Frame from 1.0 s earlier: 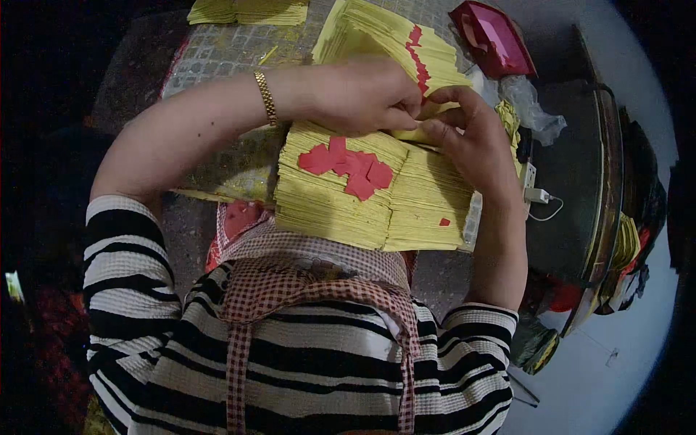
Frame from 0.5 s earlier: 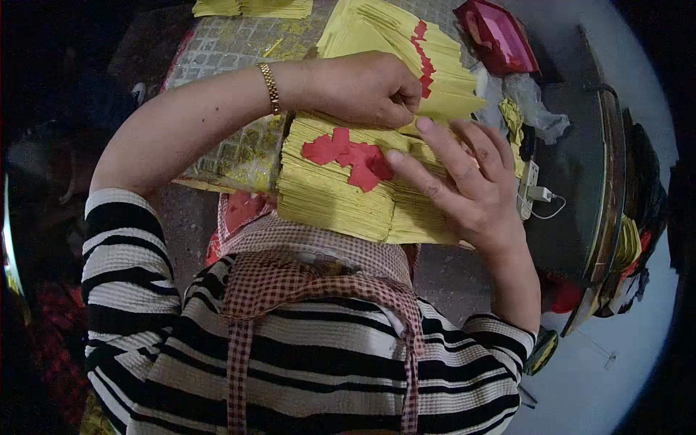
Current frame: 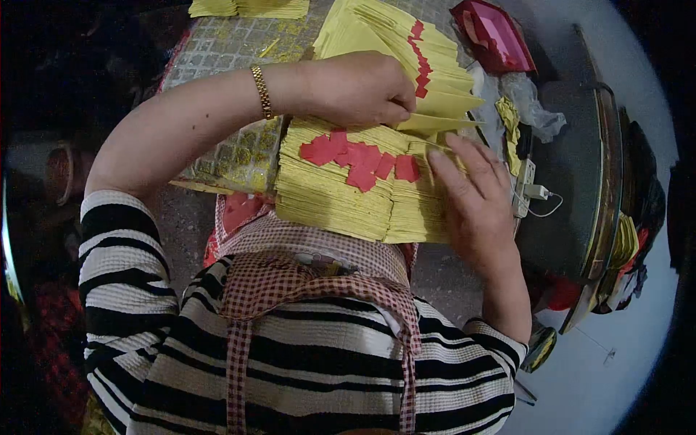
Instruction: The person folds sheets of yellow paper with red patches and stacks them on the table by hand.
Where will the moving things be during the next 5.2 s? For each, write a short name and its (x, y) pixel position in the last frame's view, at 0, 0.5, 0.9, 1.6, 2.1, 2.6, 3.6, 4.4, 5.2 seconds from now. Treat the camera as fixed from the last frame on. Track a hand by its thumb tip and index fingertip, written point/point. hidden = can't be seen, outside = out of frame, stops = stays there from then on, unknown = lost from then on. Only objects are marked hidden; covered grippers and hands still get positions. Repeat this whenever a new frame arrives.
folded yellow paper sheet: (437, 124) (408, 122) (435, 107) (443, 121) (438, 106) (443, 105) (419, 112) (410, 117) (443, 106)
small red paper square: hidden (420, 107) (419, 108) (428, 82) (428, 82) (428, 82) hidden hidden hidden
left hand: (399, 119)/(392, 115) (398, 115)/(389, 110) (412, 113)/(403, 110) (414, 108)/(401, 108) (408, 71)/(392, 68) (410, 79)/(410, 71) (400, 105)/(382, 105) (411, 98)/(397, 89) (393, 116)/(382, 114)
right hand: (439, 188)/(431, 156) (427, 137)/(419, 111) (433, 124)/(439, 95) (503, 108)/(509, 90) (463, 97)/(477, 99) (473, 96)/(489, 98) (430, 111)/(437, 104) (427, 122)/(430, 98) (443, 178)/(439, 151)

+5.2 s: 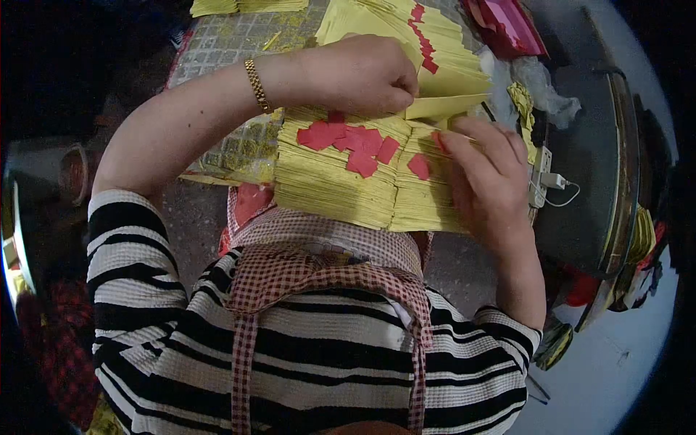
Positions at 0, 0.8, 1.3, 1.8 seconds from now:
folded yellow paper sheet: (444, 107) (426, 103) (427, 102) (417, 94)
small red paper square: (439, 141) (417, 92) (419, 84) (420, 75)
left hand: (396, 100)/(385, 99) (402, 100)/(391, 95) (409, 104)/(400, 100) (423, 63)/(416, 53)
right hand: (450, 163)/(445, 134) (437, 107)/(442, 86) (435, 107)/(438, 89) (430, 131)/(431, 121)

